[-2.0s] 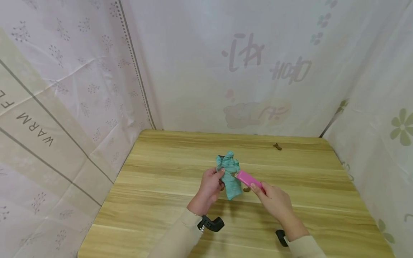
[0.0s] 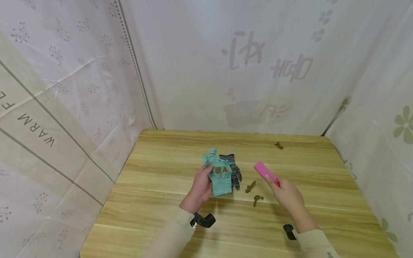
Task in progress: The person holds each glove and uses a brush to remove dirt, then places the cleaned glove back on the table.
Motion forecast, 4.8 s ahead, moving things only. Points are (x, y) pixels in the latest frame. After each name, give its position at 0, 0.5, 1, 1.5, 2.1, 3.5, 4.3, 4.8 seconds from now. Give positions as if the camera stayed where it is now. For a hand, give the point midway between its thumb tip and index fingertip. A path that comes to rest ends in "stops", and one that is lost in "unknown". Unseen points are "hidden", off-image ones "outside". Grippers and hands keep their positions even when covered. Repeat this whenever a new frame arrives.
teal knit glove: (219, 175) (221, 177) (228, 184) (239, 191) (250, 207) (242, 189) (244, 183) (241, 183)
pink brush: (267, 174) (265, 175) (254, 175) (245, 173) (240, 177) (248, 166) (259, 164) (259, 165)
left hand: (221, 162) (226, 167) (230, 171) (242, 176) (250, 179) (245, 180) (244, 174) (241, 172)
right hand: (277, 184) (274, 184) (261, 186) (252, 184) (249, 190) (254, 181) (264, 177) (263, 178)

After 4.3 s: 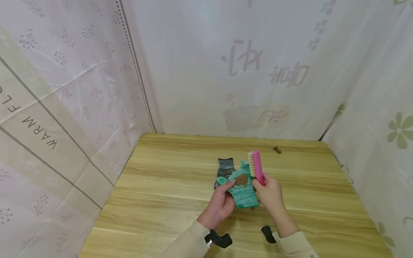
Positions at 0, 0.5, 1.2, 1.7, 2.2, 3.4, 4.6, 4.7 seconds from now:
teal knit glove: (242, 187) (240, 187) (233, 185) (232, 191) (234, 193) (227, 185) (231, 193) (231, 193)
pink brush: (257, 168) (257, 169) (251, 174) (236, 174) (231, 174) (239, 181) (230, 177) (230, 177)
left hand: (243, 178) (239, 176) (234, 175) (236, 176) (239, 177) (233, 178) (239, 177) (239, 177)
right hand: (262, 181) (261, 182) (255, 183) (244, 180) (240, 179) (250, 190) (241, 186) (241, 187)

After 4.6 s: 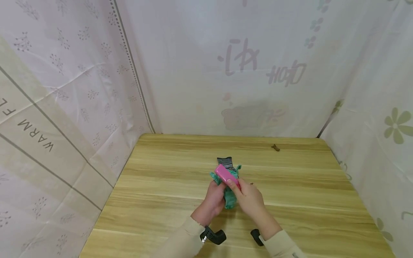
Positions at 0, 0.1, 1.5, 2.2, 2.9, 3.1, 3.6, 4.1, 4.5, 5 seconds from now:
teal knit glove: (229, 192) (229, 192) (228, 185) (227, 183) (227, 183) (227, 184) (231, 188) (229, 188) (227, 185) (227, 182)
pink brush: (228, 176) (228, 176) (241, 173) (242, 176) (244, 175) (244, 175) (233, 172) (235, 177) (238, 177) (246, 174)
left hand: (236, 176) (237, 176) (233, 174) (232, 173) (230, 173) (230, 174) (237, 175) (232, 172) stops
right hand: (239, 185) (239, 186) (249, 181) (251, 185) (255, 184) (255, 184) (245, 181) (247, 186) (249, 186) (253, 183)

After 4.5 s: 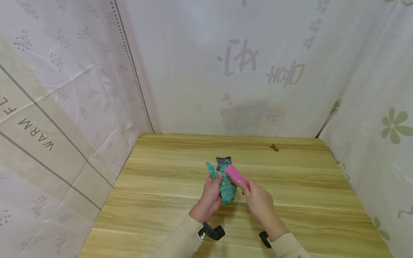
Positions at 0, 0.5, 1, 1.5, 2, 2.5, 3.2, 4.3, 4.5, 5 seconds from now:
pink brush: (237, 177) (245, 174) (236, 175) (242, 176) (247, 171) (232, 175) (238, 175) (247, 174) (244, 170) (234, 173)
right hand: (248, 185) (252, 183) (247, 184) (253, 185) (253, 181) (244, 186) (250, 185) (256, 183) (252, 179) (246, 181)

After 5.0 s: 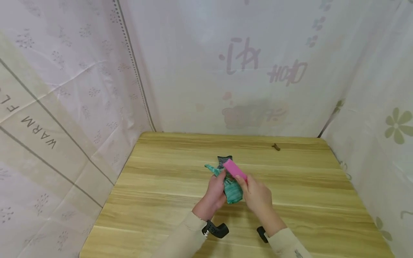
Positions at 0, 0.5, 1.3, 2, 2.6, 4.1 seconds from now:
teal knit glove: (230, 186) (230, 186) (224, 178) (219, 179) (212, 180) (204, 174)
pink brush: (236, 172) (241, 175) (252, 173) (251, 173) (255, 175) (271, 187)
left hand: (235, 168) (232, 169) (229, 167) (226, 171) (219, 174) (209, 169)
right hand: (247, 180) (253, 186) (263, 183) (261, 183) (265, 183) (281, 193)

